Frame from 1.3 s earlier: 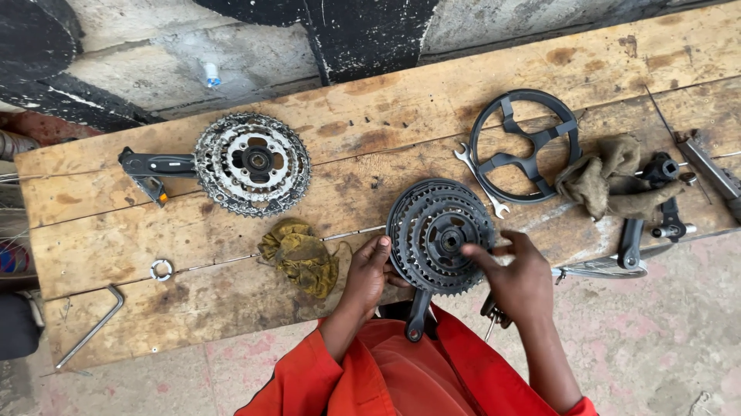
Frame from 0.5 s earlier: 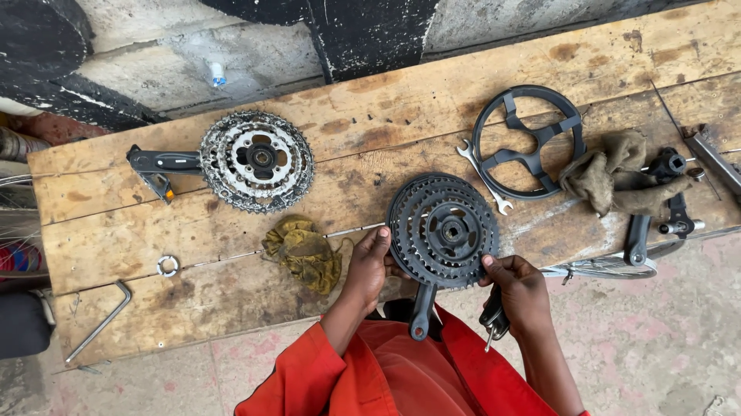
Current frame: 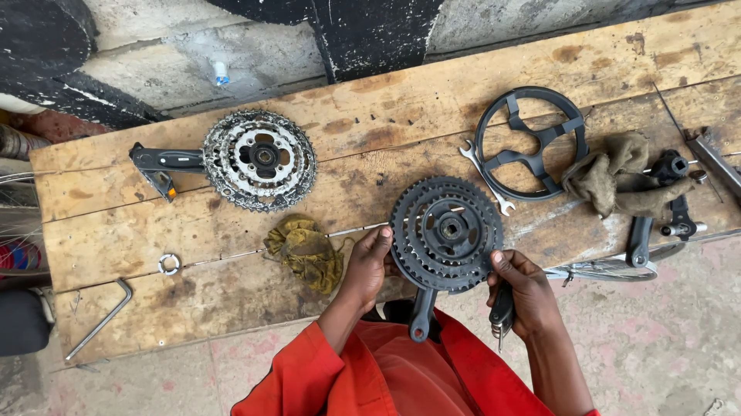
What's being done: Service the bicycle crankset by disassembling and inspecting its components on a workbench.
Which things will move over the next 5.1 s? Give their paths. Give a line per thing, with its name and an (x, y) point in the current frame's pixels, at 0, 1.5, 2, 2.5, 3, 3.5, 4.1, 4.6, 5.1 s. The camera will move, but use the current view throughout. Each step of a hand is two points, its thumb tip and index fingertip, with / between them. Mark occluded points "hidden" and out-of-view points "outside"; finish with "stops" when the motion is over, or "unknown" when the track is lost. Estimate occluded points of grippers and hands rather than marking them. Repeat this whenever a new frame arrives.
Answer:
black triple-chainring crankset: (448, 233) (471, 184) (506, 179) (578, 173) (541, 191) (474, 186) (465, 221) (471, 229) (483, 234)
thin black guard ring: hidden (448, 186) (446, 200) (426, 180) (402, 206) (383, 201) stops
folding multi-tool: (501, 310) (508, 287) (524, 283) (567, 288) (547, 299) (506, 287) (504, 306) (552, 291) (578, 270)
left hand: (387, 232)/(398, 225) (395, 173)/(413, 187) (389, 165)/(410, 174) (366, 162)/(387, 168) (359, 162)/(370, 176) (395, 192)/(406, 186) (412, 220)/(409, 214) (405, 227)/(396, 220) (409, 232)/(403, 223)
right hand: (496, 255)/(494, 265) (516, 229)/(513, 220) (544, 226)/(544, 214) (605, 231)/(603, 227) (574, 244)/(570, 240) (518, 230)/(511, 222) (506, 254)/(497, 242) (537, 239)/(532, 230) (586, 216)/(586, 214)

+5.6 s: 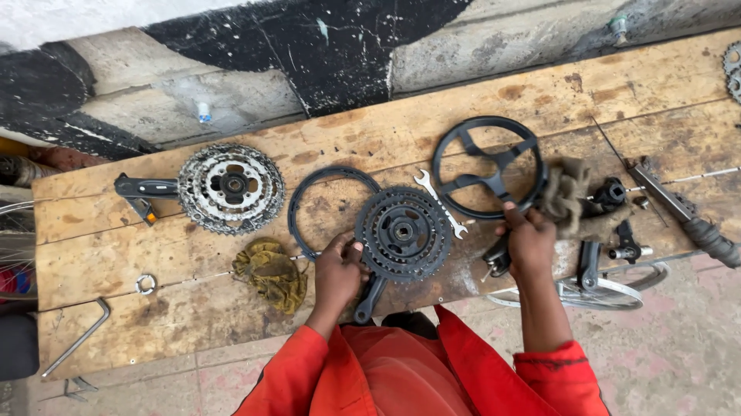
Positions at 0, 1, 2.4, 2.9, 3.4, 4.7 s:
black triple-chainring crankset: (402, 233) (388, 226) stops
black four-spoke chain guard: (489, 168) (422, 200) (428, 251) (421, 257) (412, 267) (372, 165)
folding multi-tool: (498, 257) (479, 274) (460, 256) stops
left hand: (356, 245)/(353, 236) (372, 218)/(382, 207) (384, 210)/(389, 210) (388, 205)/(402, 199) (416, 213)/(409, 218) (322, 189)/(332, 181)
right hand: (508, 204)/(504, 216) (497, 231)/(495, 237) (483, 221)/(466, 228) (465, 224)/(448, 233) (436, 236)/(428, 243) (490, 224)/(456, 226)

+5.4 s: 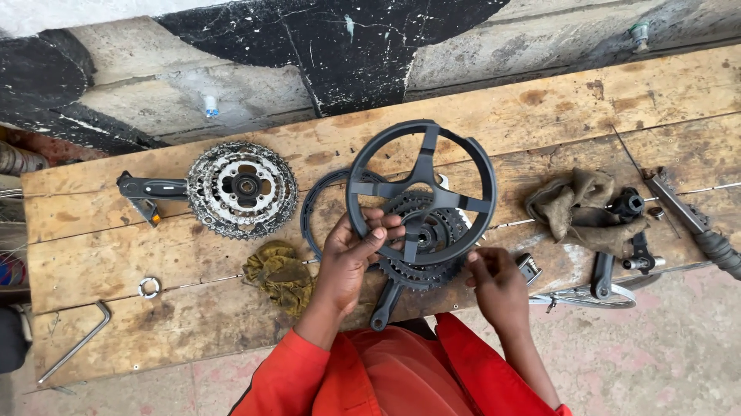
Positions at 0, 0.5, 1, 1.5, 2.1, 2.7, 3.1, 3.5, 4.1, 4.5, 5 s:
black triple-chainring crankset: (423, 240) (423, 241) (487, 214) (520, 200) (483, 211) (478, 228) (479, 233) (451, 245) (486, 259) (499, 259) (485, 269)
black four-spoke chain guard: (421, 192) (421, 200) (409, 231) (411, 272) (408, 241) (422, 257) (416, 256) (406, 256) (430, 254) (436, 259) (424, 264)
left hand: (380, 229)/(382, 213) (375, 234)/(377, 206) (363, 238)/(369, 222) (389, 249)/(385, 256) (380, 256)/(416, 226) (404, 250)/(385, 209) (386, 268)/(360, 210) (373, 244)/(387, 217) (379, 246)/(413, 216) (384, 247)/(418, 220) (388, 259)/(412, 225)
right hand: (471, 254)/(473, 253) (458, 261)/(460, 245) (539, 240)/(538, 239) (565, 235)/(572, 229) (519, 248)/(534, 231) (501, 264)/(508, 248) (496, 270)/(502, 255) (465, 290)/(470, 269) (519, 253)/(474, 242) (511, 257)/(493, 257) (513, 261)/(490, 253)

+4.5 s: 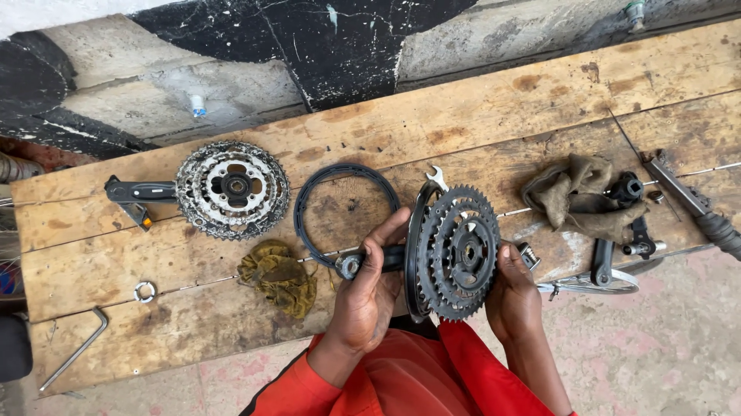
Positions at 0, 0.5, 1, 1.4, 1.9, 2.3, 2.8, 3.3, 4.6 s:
black triple-chainring crankset: (459, 252) (458, 258) (461, 261) (453, 250) (442, 259) (448, 259) (439, 257) (433, 249) (430, 255)
left hand: (370, 242)/(406, 213) (375, 254)/(400, 219) (360, 240)/(409, 234) (371, 237)/(390, 227) (387, 255)/(401, 257) (411, 277)/(392, 292) (413, 285)/(398, 293) (399, 255)/(377, 235) (386, 255)/(388, 236)
right hand: (504, 247)/(485, 247) (506, 250)/(483, 243) (529, 248)/(490, 238) (518, 227)/(486, 221) (498, 245)/(489, 225) (512, 225)/(492, 221) (482, 227)/(479, 212) (463, 229)/(472, 208) (417, 296)/(430, 244)

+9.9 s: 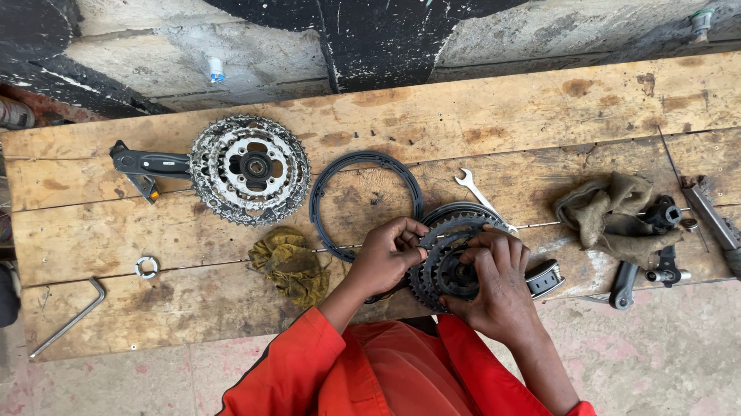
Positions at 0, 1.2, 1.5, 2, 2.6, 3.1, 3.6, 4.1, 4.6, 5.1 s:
black triple-chainring crankset: (454, 262) (450, 266) (450, 267) (459, 264) (462, 258) (463, 253) (460, 247) stops
black four-spoke chain guard: (462, 248) (450, 261) (450, 263) (459, 260) (462, 254) (462, 248) (459, 244) stops
silver open-ended wrench: (483, 199) (483, 199) (483, 199) (483, 199) (483, 199) (483, 199) (483, 199) (483, 199) (486, 188) (522, 166)
left hand: (424, 252)/(426, 235) (357, 219)/(361, 210) (361, 214)/(361, 205) (398, 245)/(399, 237) (402, 249)/(409, 235) (404, 249)/(408, 234) (404, 250)/(405, 231) stops
right hand: (444, 299)/(466, 261) (444, 305)/(462, 260) (441, 303)/(452, 251) (475, 273)/(507, 236) (455, 296)/(496, 236) (459, 290)/(493, 238) (459, 284)/(490, 230) (504, 224)/(514, 211) (503, 213)/(508, 206) (525, 209)/(529, 206)

